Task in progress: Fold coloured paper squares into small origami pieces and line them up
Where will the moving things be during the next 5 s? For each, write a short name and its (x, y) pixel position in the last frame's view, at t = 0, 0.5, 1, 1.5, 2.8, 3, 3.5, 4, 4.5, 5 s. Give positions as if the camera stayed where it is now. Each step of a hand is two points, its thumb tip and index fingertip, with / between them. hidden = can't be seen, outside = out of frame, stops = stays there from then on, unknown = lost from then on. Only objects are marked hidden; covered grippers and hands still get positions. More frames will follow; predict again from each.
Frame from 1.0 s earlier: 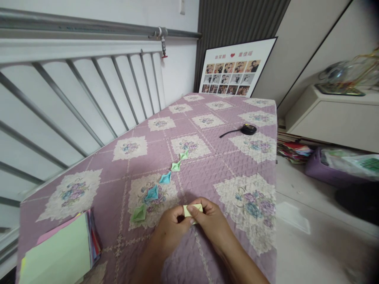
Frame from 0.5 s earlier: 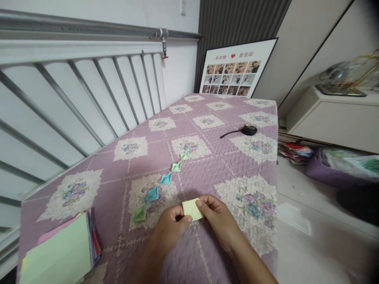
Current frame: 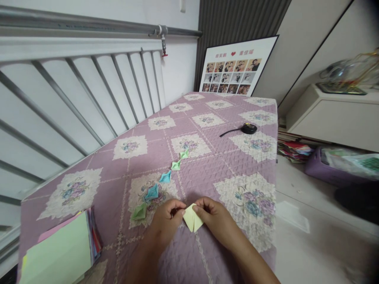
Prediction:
left hand: (183, 211)/(186, 208) (181, 212)/(188, 209) (182, 212)/(188, 211) (182, 213)/(186, 213) (179, 217)/(189, 217) (179, 219)/(189, 217) (188, 218)/(188, 217) (179, 215)/(181, 214) (180, 215)/(184, 215) (179, 215)/(185, 209)
right hand: (194, 205)/(196, 212) (195, 211)/(191, 207) (196, 212)/(192, 207) (196, 212)/(196, 213) (199, 215)/(199, 224) (199, 216)/(200, 225) (197, 215)/(197, 221) (200, 214)/(201, 213) (199, 215)/(195, 208) (197, 216)/(195, 216)

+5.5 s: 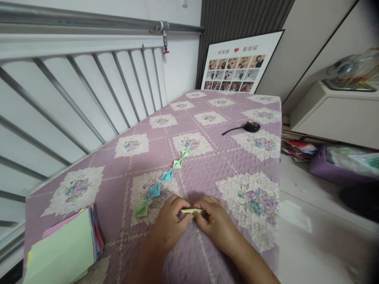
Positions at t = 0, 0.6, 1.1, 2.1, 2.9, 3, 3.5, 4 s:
left hand: (187, 213)/(190, 212) (180, 210)/(190, 209) (181, 213)/(189, 215) (184, 218)/(183, 224) (182, 213)/(179, 221) stops

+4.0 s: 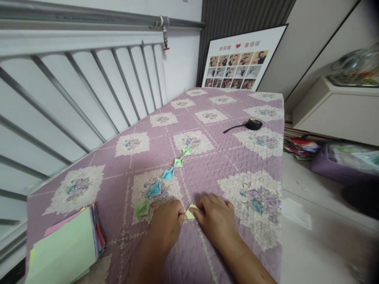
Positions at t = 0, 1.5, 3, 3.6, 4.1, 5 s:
pale yellow origami paper: (191, 212) (193, 212) (188, 206) (188, 201) (187, 201) (181, 200)
left hand: (182, 215)/(181, 217) (181, 214)/(181, 218) (185, 209)/(190, 207) (186, 205)/(188, 197) (180, 203)/(186, 199) (178, 205)/(182, 191)
right hand: (194, 207)/(201, 209) (205, 212)/(207, 214) (194, 209)/(193, 211) (195, 203)/(193, 205) (190, 203)/(189, 204) (186, 203)/(186, 204)

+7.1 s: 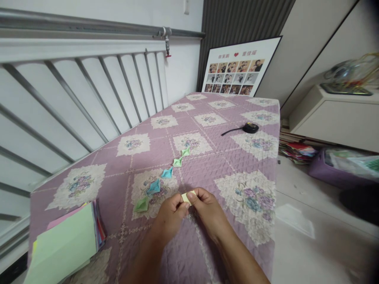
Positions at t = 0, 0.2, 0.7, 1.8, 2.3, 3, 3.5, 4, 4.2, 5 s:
left hand: (186, 203)/(186, 210) (187, 202)/(185, 208) (187, 202)/(183, 210) (179, 197)/(181, 196) (186, 205)/(191, 203) (185, 206)/(190, 206) (185, 206)/(189, 210) (185, 205)/(188, 208) (184, 204)/(187, 208) (182, 201)/(182, 206)
right hand: (187, 191)/(190, 201) (186, 191)/(190, 201) (190, 189)/(192, 199) (189, 203)/(185, 200) (198, 205)/(194, 206) (195, 207)/(191, 209) (194, 207)/(191, 210) (192, 203)/(192, 208) (193, 203)/(193, 207) (194, 199)/(195, 204)

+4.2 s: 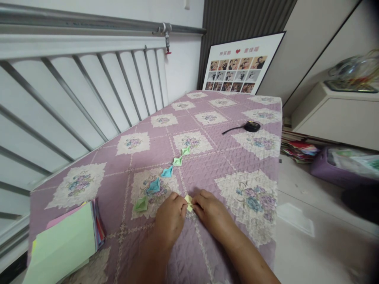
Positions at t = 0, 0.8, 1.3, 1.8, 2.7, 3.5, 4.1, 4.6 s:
left hand: (184, 203)/(187, 207) (182, 200)/(183, 206) (183, 200)/(181, 205) (182, 201)/(181, 202) (185, 200)/(181, 203) (182, 202)/(181, 203) (180, 201)/(183, 204) (180, 203)/(188, 199)
right hand: (194, 203)/(193, 207) (194, 199)/(195, 204) (193, 197)/(196, 202) (193, 197)/(196, 200) (194, 198)/(197, 200) (196, 199)/(197, 200) (193, 209)/(189, 202) (191, 206)/(190, 203)

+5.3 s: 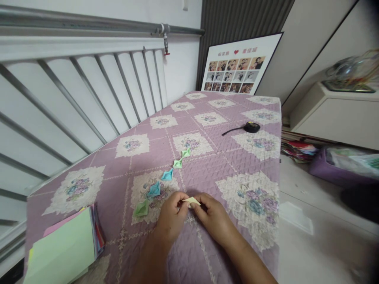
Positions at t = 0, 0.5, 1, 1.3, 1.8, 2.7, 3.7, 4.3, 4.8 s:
pale yellow origami paper: (192, 202) (191, 202) (191, 203) (189, 203) (189, 204) (188, 204) (184, 203) (188, 202) (192, 200)
left hand: (186, 202)/(190, 200) (189, 204)/(188, 207) (191, 205)/(189, 207) (189, 204)/(187, 208) (189, 201)/(189, 207) (187, 199)/(188, 208) (182, 196)/(184, 204) (185, 196)/(186, 204) (188, 201)/(190, 199)
right hand: (193, 202)/(192, 207) (193, 200)/(195, 206) (193, 200)/(195, 206) (193, 201)/(193, 205) (192, 202)/(192, 207) (192, 204)/(191, 207) (188, 208)/(183, 204) (193, 204)/(188, 195) (192, 200)/(189, 203)

